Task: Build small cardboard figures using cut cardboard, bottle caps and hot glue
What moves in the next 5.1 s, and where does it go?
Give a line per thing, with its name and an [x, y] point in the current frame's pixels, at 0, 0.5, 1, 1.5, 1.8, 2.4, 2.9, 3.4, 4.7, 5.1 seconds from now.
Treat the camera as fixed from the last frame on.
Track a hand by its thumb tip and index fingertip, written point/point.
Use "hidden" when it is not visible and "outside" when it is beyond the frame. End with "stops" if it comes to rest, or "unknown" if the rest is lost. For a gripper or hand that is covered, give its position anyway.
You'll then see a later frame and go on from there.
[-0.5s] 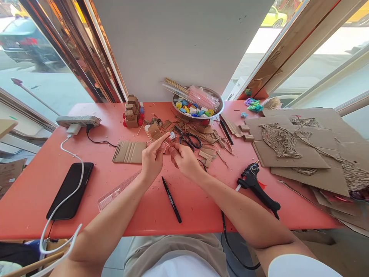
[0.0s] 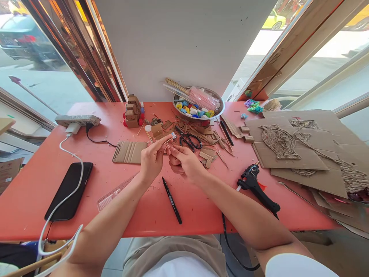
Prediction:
small folded cardboard piece: [159, 133] [163, 140] [161, 143] [158, 139] [158, 138] [168, 144] stops
left hand: [168, 141]/[174, 138] [165, 143]/[174, 139] [145, 132]/[150, 126] [149, 133]/[163, 125] [149, 135]/[163, 124] [158, 141]/[164, 127] [161, 144]/[165, 130] [163, 150]/[166, 133] stops
right hand: [162, 144]/[170, 153] [164, 148]/[168, 157] [163, 148]/[169, 157] [162, 149]/[171, 158] [163, 149]/[172, 157] [174, 148]/[172, 152] [170, 147]/[177, 153] [170, 144]/[174, 158] [171, 144]/[181, 153] [170, 145]/[177, 156]

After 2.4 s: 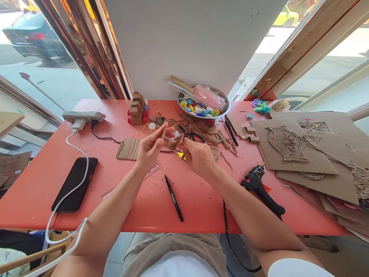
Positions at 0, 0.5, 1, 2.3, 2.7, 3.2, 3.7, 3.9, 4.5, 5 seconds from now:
left hand: [163, 139]/[169, 124] [165, 142]/[170, 128] [167, 147]/[170, 131] [170, 145]/[170, 129] [169, 146]/[170, 131] [169, 147]/[170, 131] [169, 150]/[170, 133] [169, 143]/[170, 131] [171, 148]/[171, 132] [170, 143]/[172, 131]
right hand: [178, 146]/[175, 150] [174, 145]/[181, 151] [174, 141]/[178, 156] [175, 142]/[184, 152] [174, 143]/[181, 154] [175, 143]/[181, 154] [179, 145]/[184, 155] [172, 143]/[180, 152] [175, 144]/[179, 154] [171, 144]/[182, 151]

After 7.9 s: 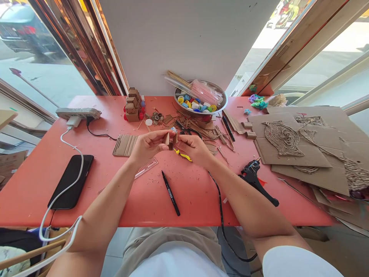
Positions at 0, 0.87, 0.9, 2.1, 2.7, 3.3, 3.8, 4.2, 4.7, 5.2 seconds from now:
small folded cardboard piece: [171, 141] [169, 142] [169, 142] [162, 155] [162, 155] [162, 157] [162, 157] [162, 157] [160, 156] [160, 155]
left hand: [170, 147]/[172, 133] [172, 149]/[172, 136] [172, 150]/[172, 136] [159, 163]/[163, 155] [156, 161]/[160, 153] [156, 159]/[163, 152] [157, 158]/[164, 151] [152, 159]/[160, 147] [156, 157]/[161, 149] [157, 158]/[160, 151]
right hand: [169, 141]/[179, 149] [168, 140]/[178, 149] [169, 140]/[178, 149] [167, 161]/[163, 154] [167, 161]/[163, 157] [168, 161]/[166, 165] [168, 162]/[166, 166] [172, 160]/[161, 155] [165, 157]/[162, 161] [169, 156]/[161, 161]

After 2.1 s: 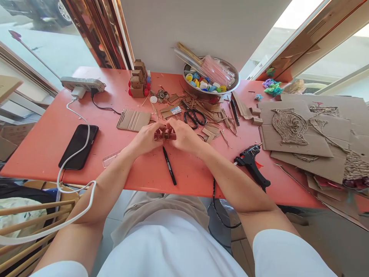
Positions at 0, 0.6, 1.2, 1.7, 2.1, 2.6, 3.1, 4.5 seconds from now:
left hand: [161, 140]/[165, 133] [158, 138]/[163, 132] [159, 136]/[166, 131] [159, 135]/[166, 130] [155, 136]/[163, 125] [158, 134]/[164, 128] stops
right hand: [169, 139]/[165, 132] [169, 138]/[165, 135] [170, 139]/[168, 142] [169, 140]/[167, 143] [174, 138]/[164, 132] [168, 135]/[164, 138] [171, 134]/[163, 138] [165, 137]/[161, 133]

